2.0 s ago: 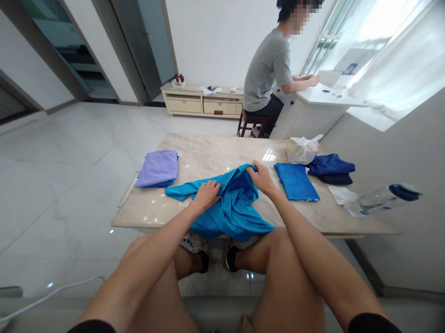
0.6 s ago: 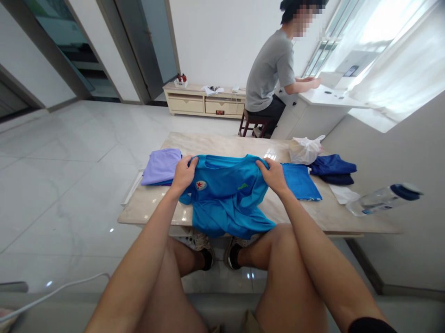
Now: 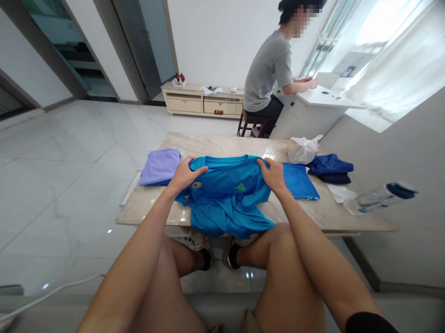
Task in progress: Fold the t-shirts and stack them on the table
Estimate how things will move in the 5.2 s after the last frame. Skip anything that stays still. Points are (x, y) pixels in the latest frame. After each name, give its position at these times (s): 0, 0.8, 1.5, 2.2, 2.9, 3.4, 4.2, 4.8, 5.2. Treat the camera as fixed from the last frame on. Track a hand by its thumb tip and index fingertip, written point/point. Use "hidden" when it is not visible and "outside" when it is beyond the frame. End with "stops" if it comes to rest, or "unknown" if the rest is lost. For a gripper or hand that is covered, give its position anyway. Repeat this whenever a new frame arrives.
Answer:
turquoise t-shirt: (226, 194) (222, 201) (225, 195) (224, 196) (228, 199) (226, 194) (228, 192) (228, 190) (227, 174)
left hand: (209, 168)/(200, 163) (204, 161)/(202, 168) (201, 166)/(197, 167) (199, 170)/(196, 170) (201, 189)/(193, 192) (196, 158)/(193, 162) (211, 192)/(206, 180) (209, 196)/(203, 185) (213, 164)/(208, 157)
right hand: (258, 158)/(261, 168) (229, 181)/(232, 184) (246, 161)/(248, 169) (249, 161)/(250, 167) (258, 161)/(261, 170) (256, 160)/(261, 166) (248, 191)/(250, 181) (246, 199)/(250, 188) (243, 167)/(248, 160)

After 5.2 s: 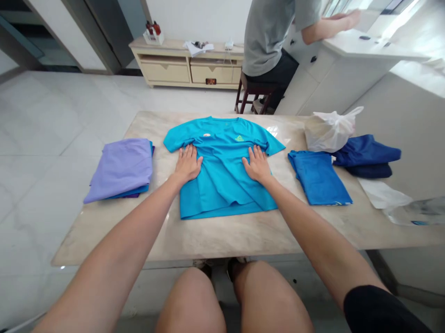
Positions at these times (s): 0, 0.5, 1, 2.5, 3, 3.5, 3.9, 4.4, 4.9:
turquoise t-shirt: (222, 166) (226, 154) (231, 163) (224, 201) (232, 214) (228, 205) (226, 206) (212, 216) (214, 219)
left hand: (201, 157)/(195, 146) (210, 175)/(208, 160) (188, 201)/(194, 196) (152, 291)/(155, 290) (166, 273)/(171, 262) (178, 186)/(179, 172) (169, 193)/(160, 178) (141, 227)/(130, 210) (188, 223)/(184, 204)
right hand: (243, 159)/(250, 148) (247, 170)/(244, 158) (284, 193)/(276, 187) (293, 276)/(289, 265) (299, 269)/(289, 260) (275, 184)/(268, 173) (274, 184)/(277, 171) (288, 214)/(291, 199) (259, 210)/(260, 193)

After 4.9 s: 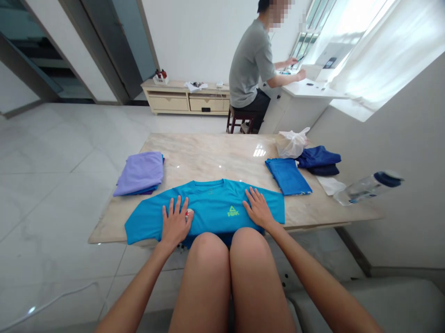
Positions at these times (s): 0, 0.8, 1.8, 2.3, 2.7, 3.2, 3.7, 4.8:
turquoise t-shirt: (211, 210) (217, 204) (193, 208) (194, 207) (214, 205) (216, 200) (203, 204) (218, 199)
left hand: (191, 211)/(187, 198) (194, 189)/(191, 178) (166, 196)/(157, 187) (167, 195)/(156, 186) (193, 200)/(184, 189) (192, 185)/(184, 176) (179, 200)/(171, 192) (176, 198)/(171, 189)
right hand: (244, 201)/(245, 189) (242, 188)/(246, 178) (220, 195)/(224, 183) (220, 193)/(222, 183) (249, 192)/(251, 182) (253, 181)/(253, 172) (267, 189)/(271, 186) (266, 165)/(269, 167)

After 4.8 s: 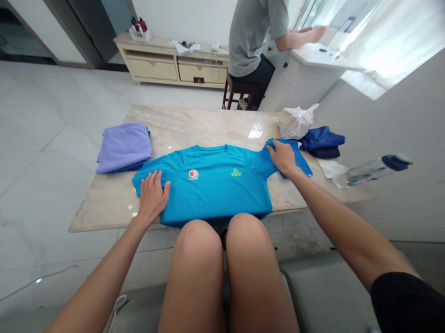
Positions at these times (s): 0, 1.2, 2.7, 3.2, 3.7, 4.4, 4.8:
turquoise t-shirt: (214, 183) (213, 185) (223, 184) (220, 187) (222, 167) (224, 160) (225, 160)
left hand: (168, 183)/(161, 172) (170, 182)/(166, 172) (187, 160)/(181, 155) unknown
right hand: (267, 147)/(269, 149) (242, 173)/(242, 162) (260, 163)/(260, 160) (246, 159)/(252, 154) (246, 112)/(250, 114) (262, 167)/(256, 164) (266, 167)/(262, 168)

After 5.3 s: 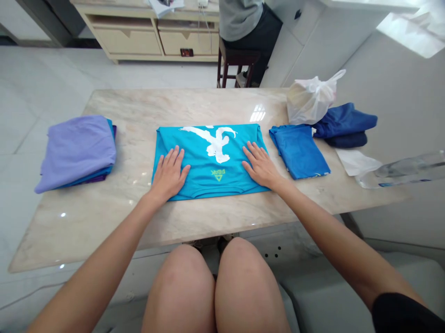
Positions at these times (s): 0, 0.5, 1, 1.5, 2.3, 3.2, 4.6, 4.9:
left hand: (187, 163)/(182, 149) (182, 193)/(181, 181) outside outside outside outside unknown
right hand: (244, 161)/(243, 146) (240, 182)/(239, 171) outside outside outside outside outside outside

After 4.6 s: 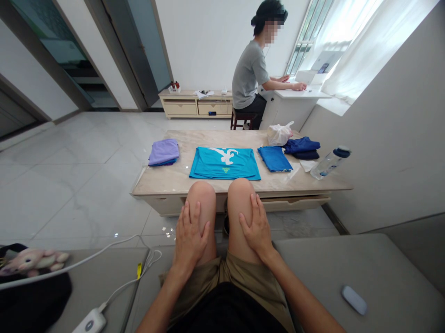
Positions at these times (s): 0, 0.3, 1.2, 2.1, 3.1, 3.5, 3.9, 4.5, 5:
turquoise t-shirt: (225, 164) (225, 164) (225, 164) (225, 164) (228, 171) (229, 173) (223, 172) (223, 176) (221, 177)

